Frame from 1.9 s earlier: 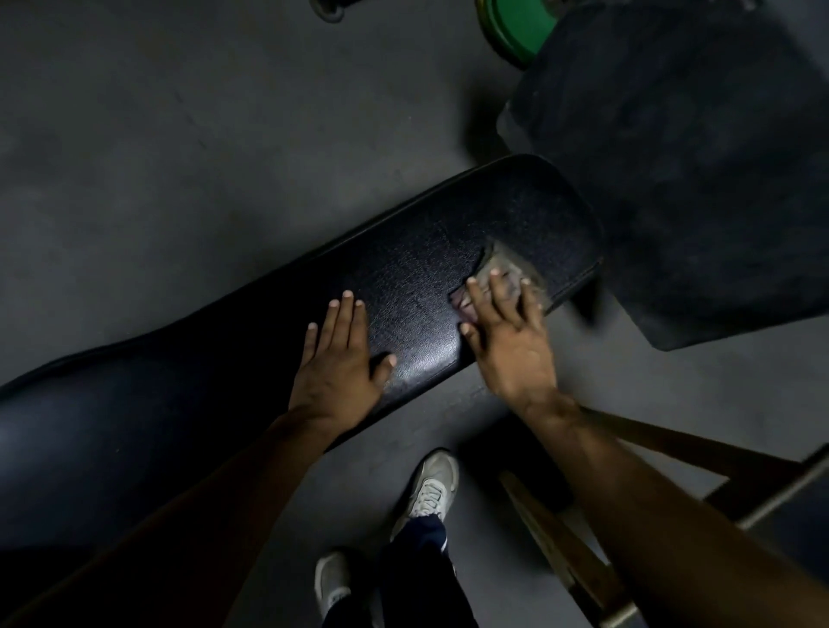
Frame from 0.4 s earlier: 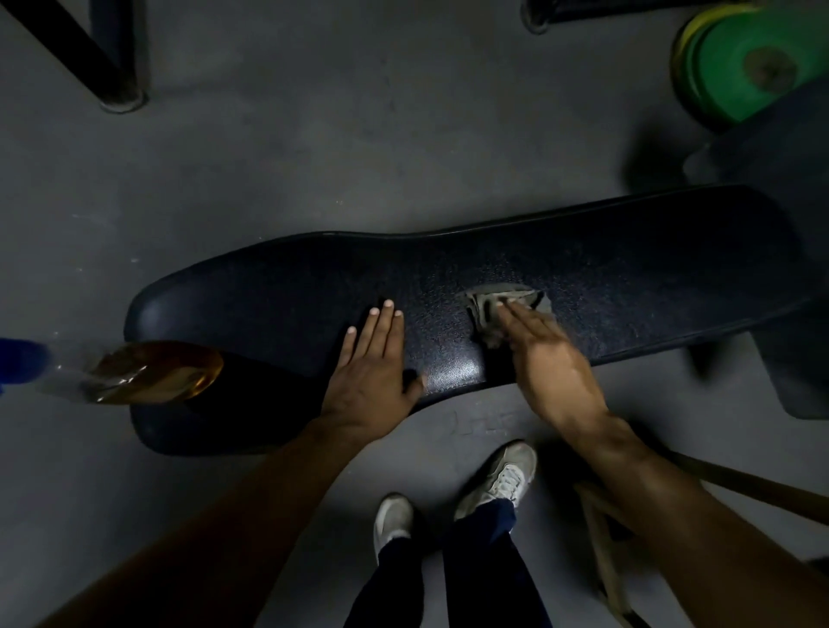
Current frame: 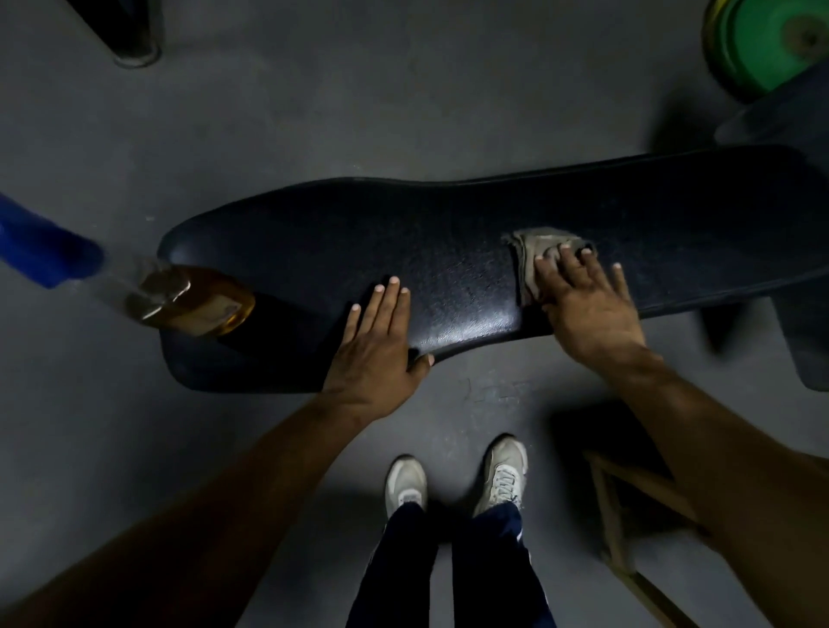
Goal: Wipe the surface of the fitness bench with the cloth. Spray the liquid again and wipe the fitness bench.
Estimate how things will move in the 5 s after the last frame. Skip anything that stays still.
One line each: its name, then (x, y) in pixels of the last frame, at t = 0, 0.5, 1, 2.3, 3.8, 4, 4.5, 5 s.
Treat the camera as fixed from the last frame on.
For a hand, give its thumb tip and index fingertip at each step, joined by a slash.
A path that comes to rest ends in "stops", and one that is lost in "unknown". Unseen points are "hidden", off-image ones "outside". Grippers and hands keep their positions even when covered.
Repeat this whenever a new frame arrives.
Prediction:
spray bottle with blue nozzle: (129, 282) (129, 282) (129, 282) (498, 439) (476, 365) (487, 351) (391, 363) (342, 356)
left hand: (430, 349)/(400, 284) (365, 398)/(317, 331) (250, 440)/(184, 384) (372, 358)/(327, 306) (348, 350)/(300, 296) (318, 351)/(258, 295) (264, 346)/(192, 306) (257, 362)/(184, 317)
right hand: (549, 300)/(544, 252) (371, 313)/(376, 248) (70, 319)/(80, 167) (459, 407)/(467, 398) (419, 326)/(434, 315) (432, 302)/(452, 297) (316, 330)/(341, 320) (257, 330)/(282, 314)

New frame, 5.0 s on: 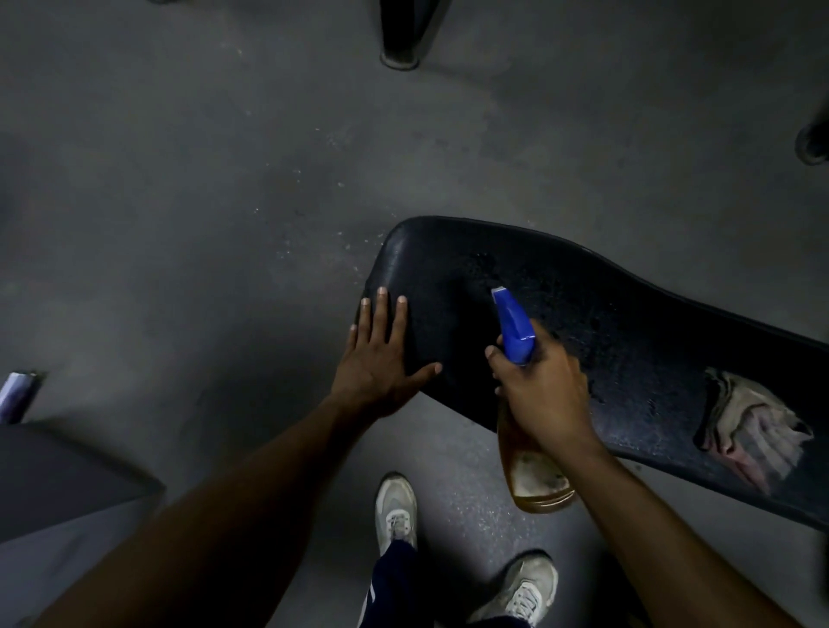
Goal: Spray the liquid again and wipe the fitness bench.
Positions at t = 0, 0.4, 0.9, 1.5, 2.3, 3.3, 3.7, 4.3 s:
spray bottle with blue nozzle: (528, 404) (496, 412) (468, 419) (474, 469) (574, 529) outside outside outside
left hand: (440, 364)/(400, 295) (425, 369)/(371, 311) (399, 354)/(365, 307) (367, 323)/(377, 314) (464, 356)/(423, 318) (673, 437)/(640, 369) (771, 466)/(737, 394) (798, 468)/(778, 395)
right hand: (484, 346)/(505, 342) (455, 359)/(469, 351) (425, 371)/(436, 362) (431, 431)/(443, 427) (539, 482)/(551, 469) outside outside outside

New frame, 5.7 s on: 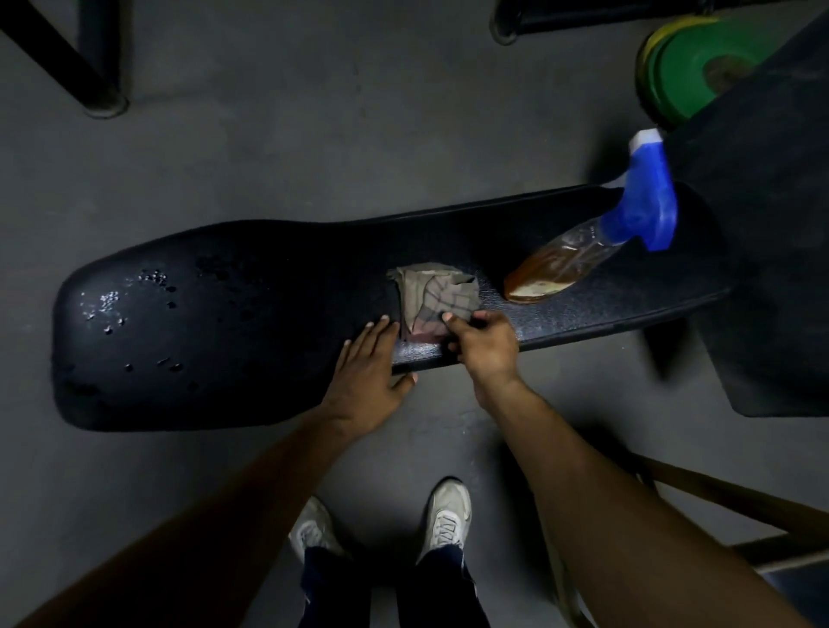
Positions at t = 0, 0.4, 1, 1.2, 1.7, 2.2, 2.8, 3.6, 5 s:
checked grey-brown cloth: (437, 302) (391, 313) (296, 386) (285, 391) (297, 379) (285, 404) (303, 341) (329, 343) (336, 235)
left hand: (413, 369)/(393, 316) (345, 331)/(364, 333) (287, 390)/(292, 371) (270, 396)/(274, 376) (257, 411)/(263, 380) (271, 406)/(285, 390) (231, 353)/(232, 337) (208, 351)/(194, 303) (213, 350)/(198, 302)
right hand: (439, 310)/(461, 315) (393, 321)/(389, 316) (289, 428)/(309, 371) (308, 397)/(300, 378) (331, 359)/(317, 349) (294, 474)/(271, 409) (294, 398)/(288, 349) (304, 382)/(309, 339) (313, 270)/(307, 229)

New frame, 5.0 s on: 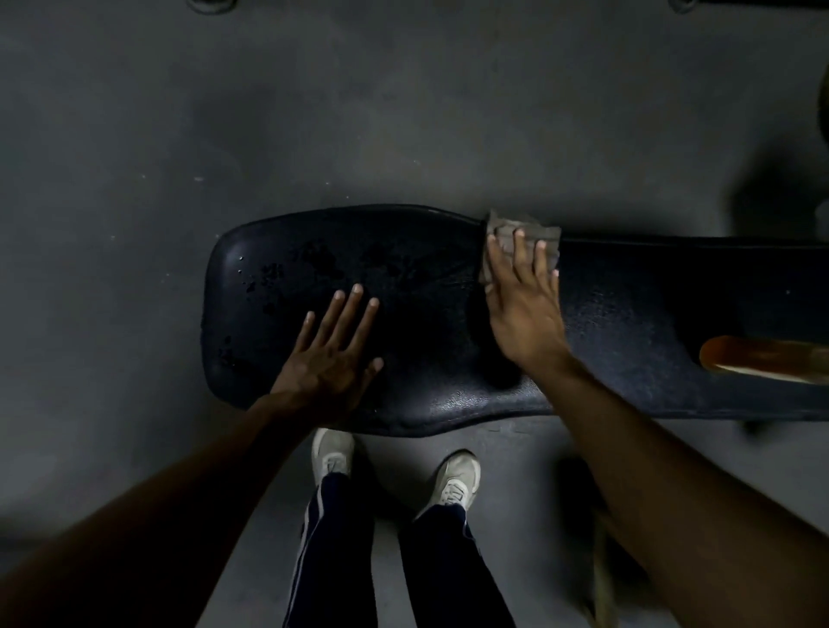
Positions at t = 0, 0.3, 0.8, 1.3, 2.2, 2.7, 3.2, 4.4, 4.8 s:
checked grey-brown cloth: (521, 247) (418, 257) (426, 229) (406, 259) (447, 344) (541, 387) (381, 419) (346, 328) (291, 353)
left hand: (378, 355)/(368, 298) (377, 356)/(369, 299) (307, 324)/(291, 263) (275, 317)/(246, 258) (312, 327)/(291, 266) (333, 369)/(315, 305) (336, 370)/(316, 306) (255, 298)/(257, 242) (234, 306)/(239, 247)
right hand: (493, 286)/(496, 237) (406, 318)/(390, 263) (392, 255)/(399, 211) (384, 304)/(386, 258) (402, 375)/(419, 335) (502, 414)/(521, 374) (358, 475)/(359, 423) (300, 355)/(328, 315) (262, 399)/(272, 349)

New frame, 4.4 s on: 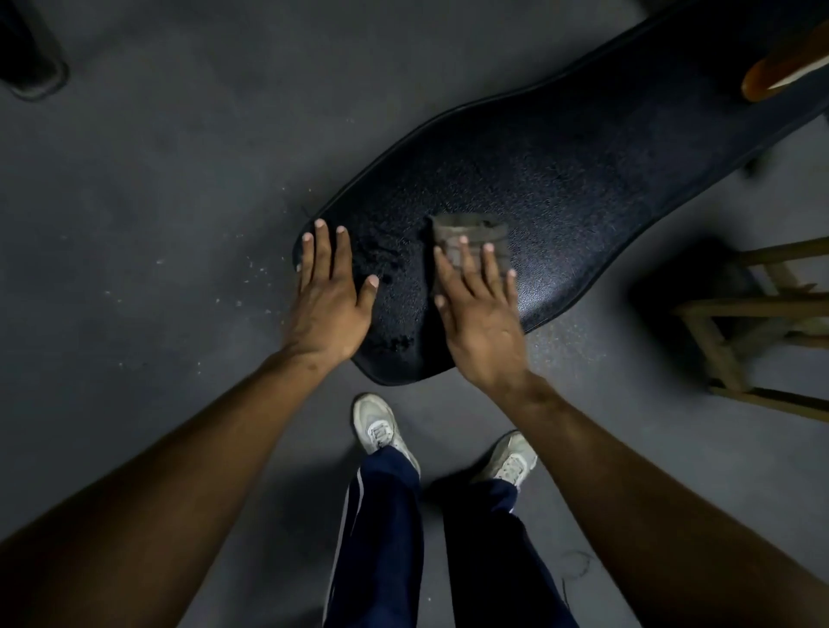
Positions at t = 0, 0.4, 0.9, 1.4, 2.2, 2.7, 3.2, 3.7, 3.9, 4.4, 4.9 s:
checked grey-brown cloth: (470, 246) (437, 299) (327, 231) (345, 197) (299, 255) (378, 335) (441, 333) (477, 322) (565, 271) (621, 236) (665, 167)
left hand: (372, 275)/(336, 227) (358, 295)/(326, 240) (373, 334)/(314, 290) (347, 321)/(290, 296) (241, 311)/(272, 306) (289, 309)/(328, 306) (372, 317)/(324, 307) (470, 329)/(413, 293) (513, 337)/(460, 294) (604, 303)/(556, 255) (632, 235)/(590, 186)
right hand: (444, 296)/(444, 248) (438, 354)/(420, 305) (335, 284)/(309, 239) (336, 240)/(319, 197) (318, 305)/(277, 263) (404, 392)/(363, 354) (480, 388)/(435, 349) (506, 376)/(474, 337) (567, 327)/(554, 277) (610, 300)/(603, 238) (654, 216)/(644, 161)

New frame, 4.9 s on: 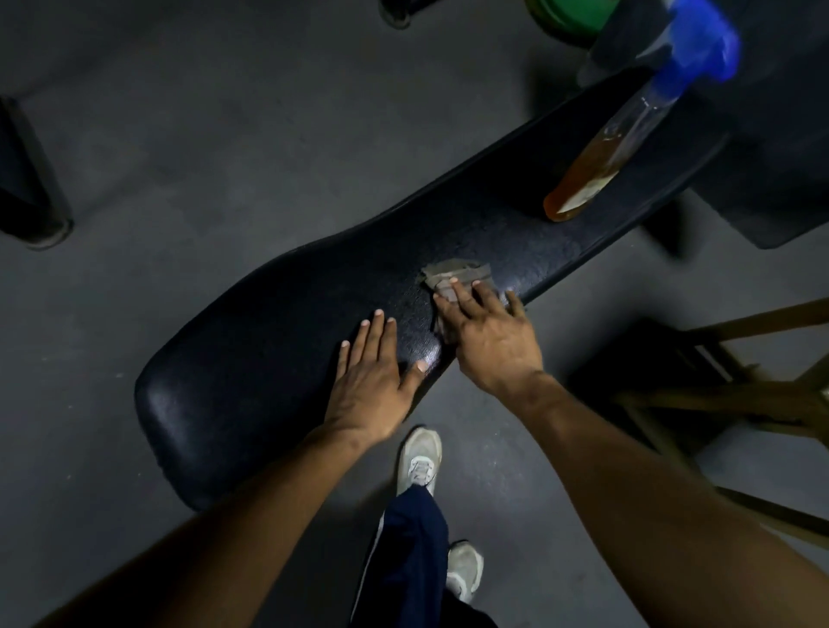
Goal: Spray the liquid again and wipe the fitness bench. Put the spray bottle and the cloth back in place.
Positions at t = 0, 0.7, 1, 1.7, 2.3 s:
checked grey-brown cloth: (460, 290) (645, 285) (734, 252) outside outside
spray bottle with blue nozzle: (635, 123) (635, 123) (596, 144) outside outside
left hand: (419, 358)/(386, 313) (586, 218)/(539, 145) (658, 157)/(611, 126) outside outside
right hand: (459, 333)/(441, 285) (656, 286)/(660, 259) (751, 257)/(744, 225) outside outside

